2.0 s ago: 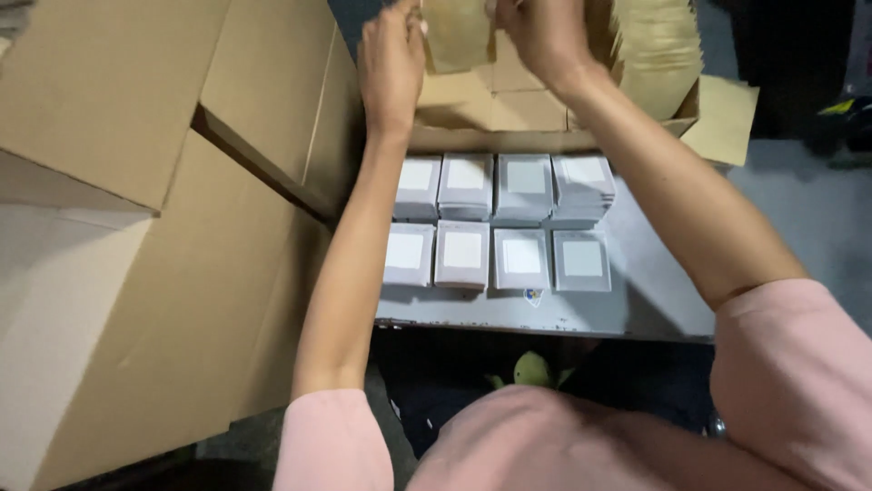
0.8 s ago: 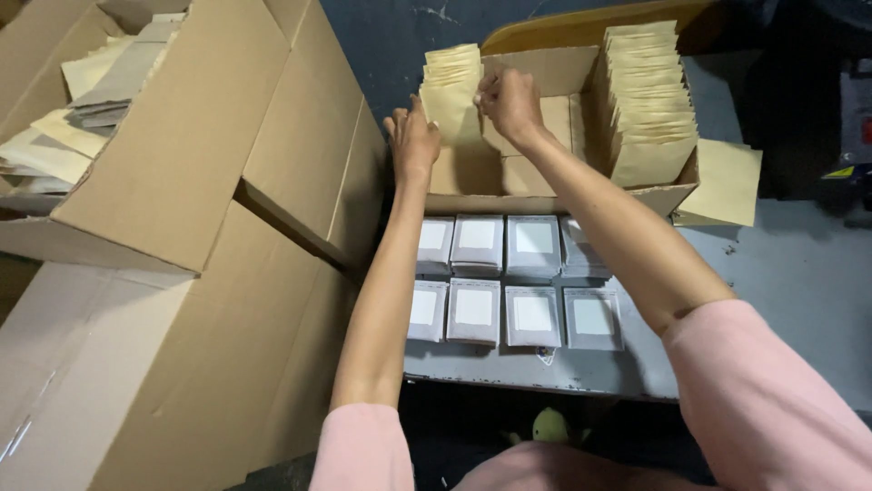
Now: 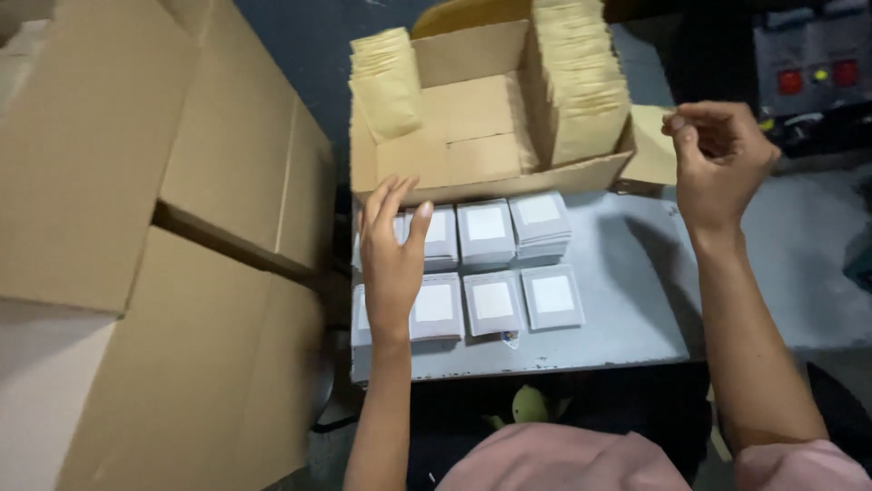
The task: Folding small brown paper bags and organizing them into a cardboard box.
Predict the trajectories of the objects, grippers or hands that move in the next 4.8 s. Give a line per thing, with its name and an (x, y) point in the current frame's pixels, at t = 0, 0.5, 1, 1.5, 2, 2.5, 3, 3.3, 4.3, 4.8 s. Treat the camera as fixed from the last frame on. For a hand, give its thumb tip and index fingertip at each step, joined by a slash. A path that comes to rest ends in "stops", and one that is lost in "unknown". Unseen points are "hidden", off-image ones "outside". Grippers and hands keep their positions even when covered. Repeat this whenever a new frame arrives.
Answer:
small brown paper bag: (651, 143) (651, 143) (653, 142) (582, 246) (516, 286) (506, 296) (508, 312) (517, 271) (493, 272) (493, 278)
left hand: (424, 206)/(417, 179) (487, 250)/(469, 223) (493, 271)/(475, 244) (524, 291)/(492, 250) (475, 299)/(473, 295) (471, 313)/(432, 276) (469, 314)/(437, 272) (512, 334)/(484, 296) (458, 291)/(454, 297) (459, 291)/(452, 300)
right hand: (688, 119)/(684, 113) (650, 185)/(640, 165) (653, 190)/(643, 182) (627, 240)/(631, 226) (561, 280)/(553, 265) (566, 284)/(549, 282) (532, 317)/(532, 272) (523, 311)/(535, 281) (546, 267)/(545, 258) (537, 277)/(561, 267)

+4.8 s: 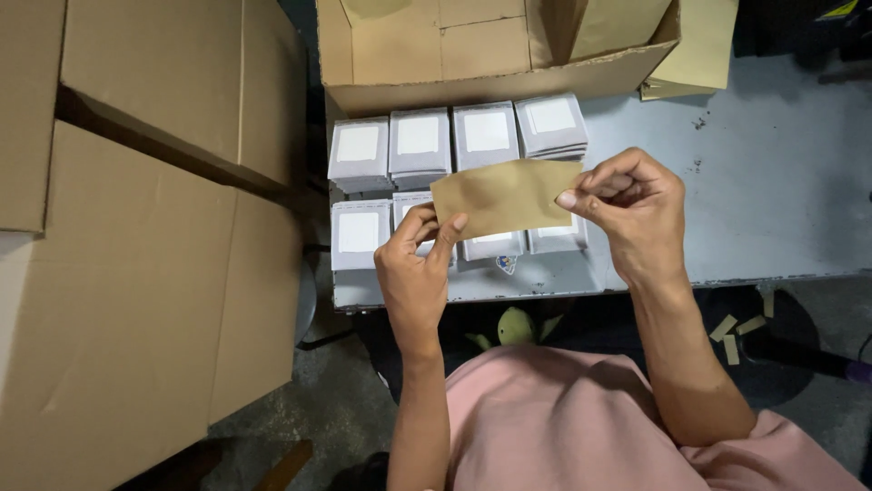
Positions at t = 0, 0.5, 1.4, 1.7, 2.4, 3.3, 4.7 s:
small brown paper bag: (507, 198) (515, 204) (522, 227) (537, 211) (477, 214) (388, 219) (427, 225)
white square sachet: (494, 225) (494, 225) (494, 225) (494, 225) (494, 225) (494, 225) (534, 232)
left hand: (466, 213)/(456, 223) (471, 224)/(463, 224) (448, 213)/(459, 208) (492, 253)/(468, 206) (488, 252)/(398, 168) (386, 224)/(329, 189) (416, 224)/(382, 197)
right hand: (558, 197)/(589, 186) (554, 196)/(573, 186) (578, 202)/(572, 226) (597, 190)/(580, 207) (534, 251)/(518, 228) (495, 273)/(477, 234) (524, 238)/(543, 238)

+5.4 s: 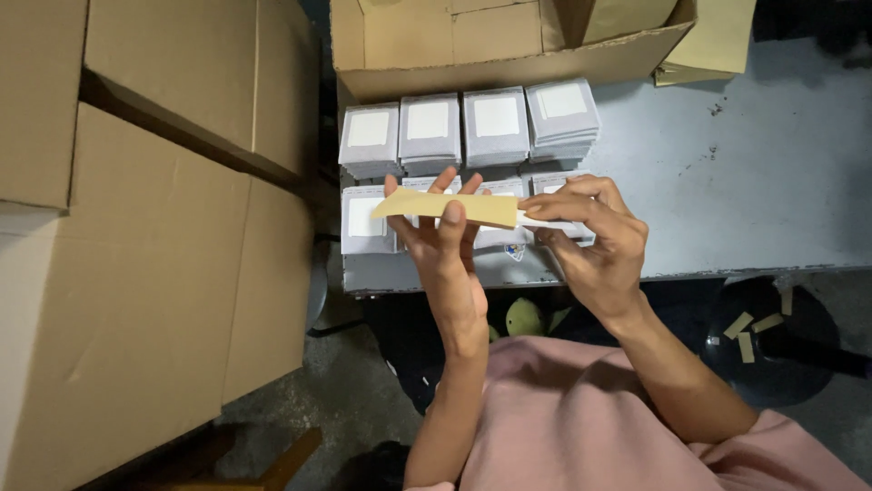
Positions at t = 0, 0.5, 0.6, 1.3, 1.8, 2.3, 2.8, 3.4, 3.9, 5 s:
small brown paper bag: (448, 207) (467, 206) (469, 207) (562, 183) (545, 164) (526, 197) (514, 202) (458, 13) outside outside
left hand: (458, 205)/(388, 182) (481, 202)/(415, 179) (485, 203)/(415, 179) (495, 205)/(483, 176) (509, 221)/(488, 193) (485, 211)/(453, 165) (457, 183)/(459, 176) outside outside (381, 4)/(387, 23)
right hand: (527, 220)/(530, 216) (533, 218)/(523, 209) (530, 220)/(519, 209) (597, 169)/(602, 169) (556, 201)/(565, 151) (559, 248)/(541, 172) (554, 243)/(530, 189) outside outside outside

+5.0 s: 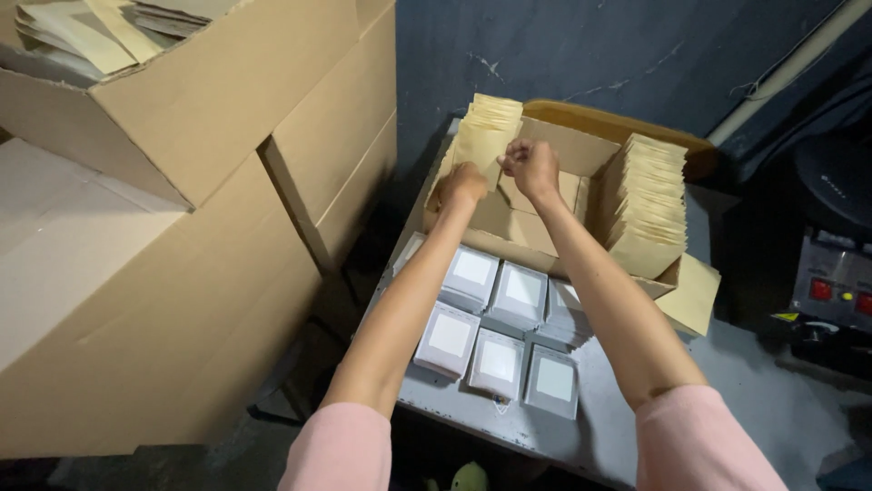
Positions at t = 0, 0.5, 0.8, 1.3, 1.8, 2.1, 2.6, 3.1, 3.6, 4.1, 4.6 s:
small brown paper bag: (692, 295) (692, 295) (692, 295) (692, 295) (692, 295) (692, 295) (694, 279) (582, 345) (551, 345) (538, 347) (536, 353)
left hand: (475, 183)/(472, 195) (477, 176)/(478, 185) (478, 169)/(481, 178) (516, 272)/(521, 249) (561, 313)/(562, 289) (568, 325)/(568, 301) (564, 326)/(562, 303) (574, 350)/(559, 316) (524, 340)/(522, 344) (511, 334)/(491, 292) (530, 334)/(503, 295)
right hand: (505, 160)/(505, 154) (515, 169)/(516, 161) (579, 167)/(584, 151) (715, 301)/(717, 295) (669, 310)/(681, 287) (676, 311)/(676, 291) (671, 309)/(682, 299) (624, 349)/(636, 326) (594, 352)/(590, 332) (621, 359)/(594, 343) (547, 387)/(550, 370)

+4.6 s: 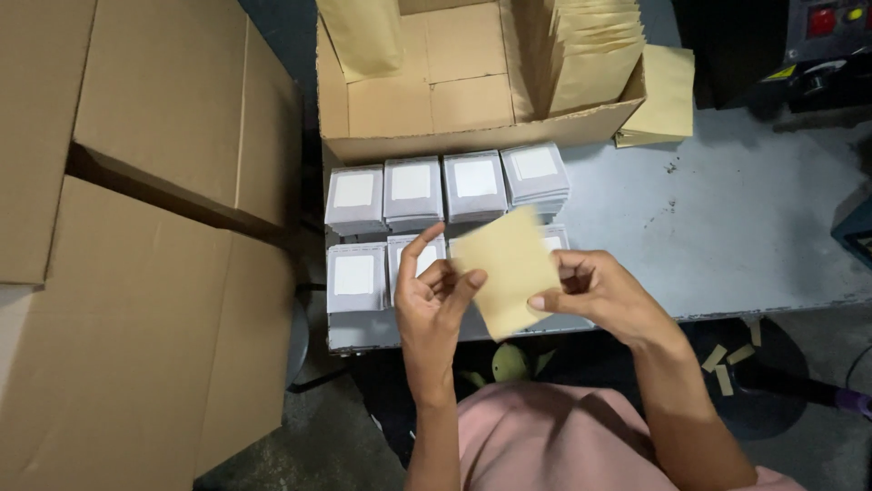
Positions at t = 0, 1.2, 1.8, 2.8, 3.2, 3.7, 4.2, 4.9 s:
small brown paper bag: (507, 271) (500, 274) (494, 269) (508, 288) stops
left hand: (484, 271)/(443, 230) (464, 285)/(460, 288) (446, 278)/(451, 292) (472, 299)/(466, 300) stops
right hand: (529, 307)/(526, 287) (551, 266)/(551, 256) (548, 273)/(552, 238) (543, 287)/(559, 279) (547, 294)/(556, 284) (549, 284)/(553, 282) (553, 284)/(545, 282) (554, 282)/(544, 290)

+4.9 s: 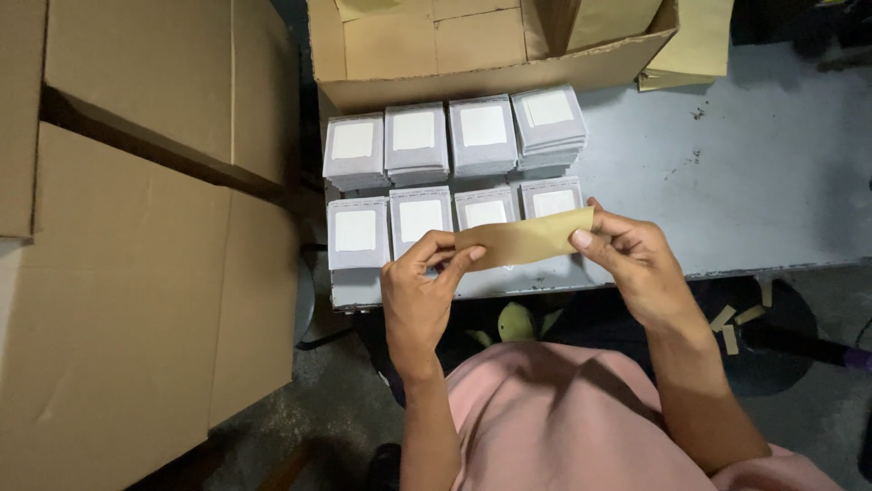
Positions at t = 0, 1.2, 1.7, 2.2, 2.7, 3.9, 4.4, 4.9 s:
small brown paper bag: (525, 239) (547, 204) (468, 206) (448, 210) (368, 220) (404, 218) (410, 220) (432, 218)
white square sachet: (486, 214) (486, 214) (486, 214) (486, 214) (486, 214) (520, 238) (512, 232) (513, 237)
left hand: (482, 247)/(472, 253) (484, 233)/(476, 218) (494, 241)/(402, 165) (488, 230)/(385, 161) (396, 226)/(303, 192) (411, 221)/(349, 194) (417, 221)/(354, 192) (450, 223)/(376, 193)
right hand: (570, 233)/(558, 243) (611, 194)/(584, 190) (507, 267)/(487, 222) (488, 275)/(465, 235) (487, 260)/(468, 237) (518, 239)/(551, 236) (514, 226)/(533, 232) (506, 230)/(510, 225)

